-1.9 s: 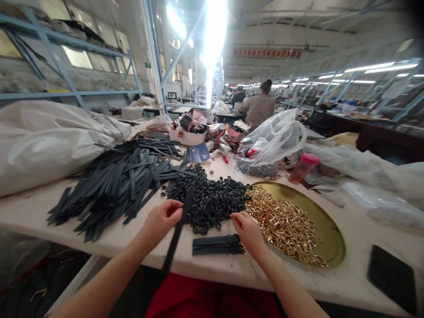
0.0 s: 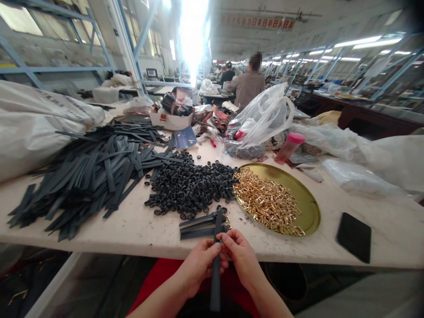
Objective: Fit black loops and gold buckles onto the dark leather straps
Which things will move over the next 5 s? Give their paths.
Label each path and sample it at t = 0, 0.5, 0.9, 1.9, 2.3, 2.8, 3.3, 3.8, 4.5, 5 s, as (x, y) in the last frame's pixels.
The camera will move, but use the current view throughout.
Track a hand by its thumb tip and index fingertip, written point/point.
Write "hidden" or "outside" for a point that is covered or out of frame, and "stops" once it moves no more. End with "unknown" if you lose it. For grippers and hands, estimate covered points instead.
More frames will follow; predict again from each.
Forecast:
dark leather strap: (217, 258) (210, 258) (220, 239) (224, 256) (231, 243) (222, 225) (216, 224) (210, 233) (209, 243) (212, 247)
gold buckle: hidden hidden hidden hidden hidden hidden (228, 227) (221, 239) (223, 233) (220, 241)
small black loop: (234, 231) (237, 230) (233, 228) (228, 252) (226, 245) (221, 227) (214, 228) (208, 236) hidden hidden
left hand: (220, 243)/(222, 244) (220, 246)/(225, 244) (221, 241)/(225, 247) (222, 260)/(223, 273) (226, 245)/(230, 250) (220, 228)/(223, 230) (226, 229)/(222, 233) (218, 238)/(218, 241) (211, 245)/(213, 254) (213, 250)/(211, 262)
right hand: (224, 234)/(226, 238) (239, 226)/(237, 228) (238, 222)/(228, 226) (236, 240)/(224, 239) (227, 238)/(216, 240) (252, 205)/(252, 210) (225, 228)/(229, 232) (222, 247)/(221, 253) (226, 233)/(226, 228) (223, 246)/(222, 238)

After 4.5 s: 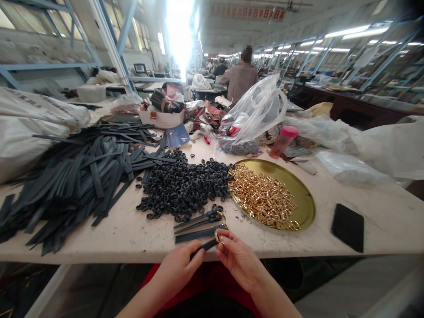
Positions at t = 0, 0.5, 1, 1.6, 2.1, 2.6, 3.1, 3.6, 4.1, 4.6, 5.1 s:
dark leather strap: (203, 248) (206, 252) (213, 266) (218, 264) (217, 252) (216, 247) (219, 255) (206, 226) (209, 228) (216, 249) (208, 258)
gold buckle: (217, 237) (214, 245) (209, 268) (215, 267) (214, 257) (212, 252) (212, 254) (221, 223) (220, 224) (221, 236) (222, 249)
small black loop: hidden hidden hidden hidden hidden hidden hidden (212, 224) (214, 235) (217, 250) (214, 257)
small black loop: hidden hidden hidden hidden hidden hidden hidden hidden (220, 219) (227, 246) (217, 255)
left hand: (204, 251)/(207, 259) (207, 255)/(206, 268) (213, 272)/(210, 286) (218, 273)/(216, 283) (214, 261)/(214, 272) (214, 255)/(212, 269) (217, 262)/(211, 263) (206, 225)/(205, 232) (216, 228)/(217, 238) (212, 251)/(211, 242) (215, 259)/(211, 259)
right hand: (220, 236)/(220, 231) (218, 250)/(217, 241) (216, 266)/(215, 270) (223, 261)/(221, 270) (218, 252)/(216, 254) (217, 248)/(217, 250) (219, 261)/(221, 263) (222, 195)/(221, 198) (219, 219)/(220, 220) (228, 237)/(218, 247) (217, 247)/(221, 255)

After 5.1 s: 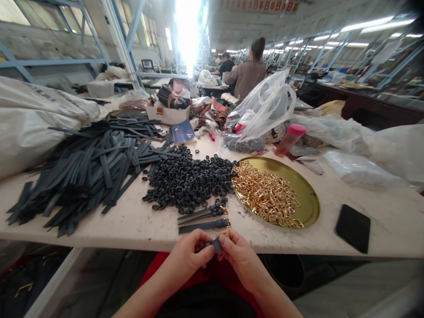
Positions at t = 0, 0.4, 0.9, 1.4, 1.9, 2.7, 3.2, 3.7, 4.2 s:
dark leather strap: (211, 246) (213, 247) (213, 253) (216, 276) (220, 279) (209, 237) (195, 225) stops
dark leather strap: hidden hidden hidden hidden hidden hidden hidden (127, 200) (172, 274)
gold buckle: (224, 238) (229, 247) (231, 254) (237, 270) (242, 271) (225, 240) (225, 229) (226, 219) (226, 219)
small black loop: (219, 244) (218, 244) (217, 251) (220, 275) (225, 278) (211, 235) hidden hidden hidden
left hand: (217, 247)/(213, 248) (216, 248)/(215, 243) (214, 260)/(216, 255) (220, 279)/(217, 276) (222, 279)/(222, 279) (212, 239)/(208, 251) (148, 193)/(150, 190) (116, 208)/(119, 210) (176, 252)/(178, 246)
right hand: (219, 236)/(222, 245) (218, 241)/(216, 244) (218, 247)/(215, 250) (224, 270)/(220, 271) (228, 267)/(224, 271) (214, 233)/(209, 230) (206, 227)/(211, 209) (224, 217)/(224, 207) (227, 202)/(226, 203)

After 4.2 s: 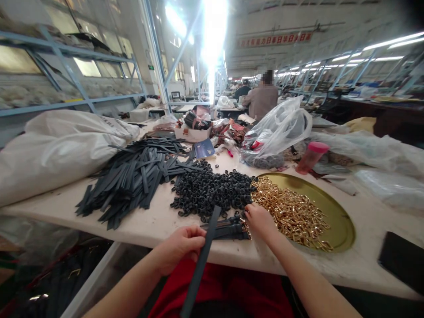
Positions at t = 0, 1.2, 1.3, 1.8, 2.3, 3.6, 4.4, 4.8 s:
dark leather strap: (203, 259) (235, 228) (234, 230) (230, 252) (235, 241) (242, 231) (234, 232) (235, 233)
small black loop: hidden (253, 219) (252, 220) (253, 231) (247, 235) (240, 233) hidden hidden
left hand: (207, 240)/(206, 239) (237, 228)/(240, 235) (236, 231)/(238, 238) (239, 241)/(245, 244) (239, 241)/(236, 253) (245, 233)/(241, 240) (235, 232)/(234, 242) (238, 235)/(240, 240)
right hand: (246, 211)/(245, 212) (255, 217)/(255, 220) (254, 219)/(254, 223) (256, 228)/(255, 231) (248, 235)/(245, 231) (267, 204)/(263, 206) (245, 218)/(242, 215) (242, 223)/(235, 221)

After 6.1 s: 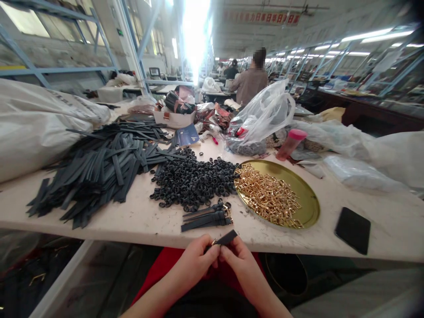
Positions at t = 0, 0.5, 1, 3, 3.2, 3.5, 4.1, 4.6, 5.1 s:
dark leather strap: (221, 241) (222, 243) (221, 241) hidden (214, 238) (215, 233) (217, 238) (218, 248) (225, 266)
gold buckle: (215, 243) (217, 244) (216, 241) hidden (219, 233) (231, 225) (230, 230) (232, 244) (242, 264)
small black loop: hidden hidden hidden hidden hidden (221, 231) (221, 237) (222, 248) (229, 266)

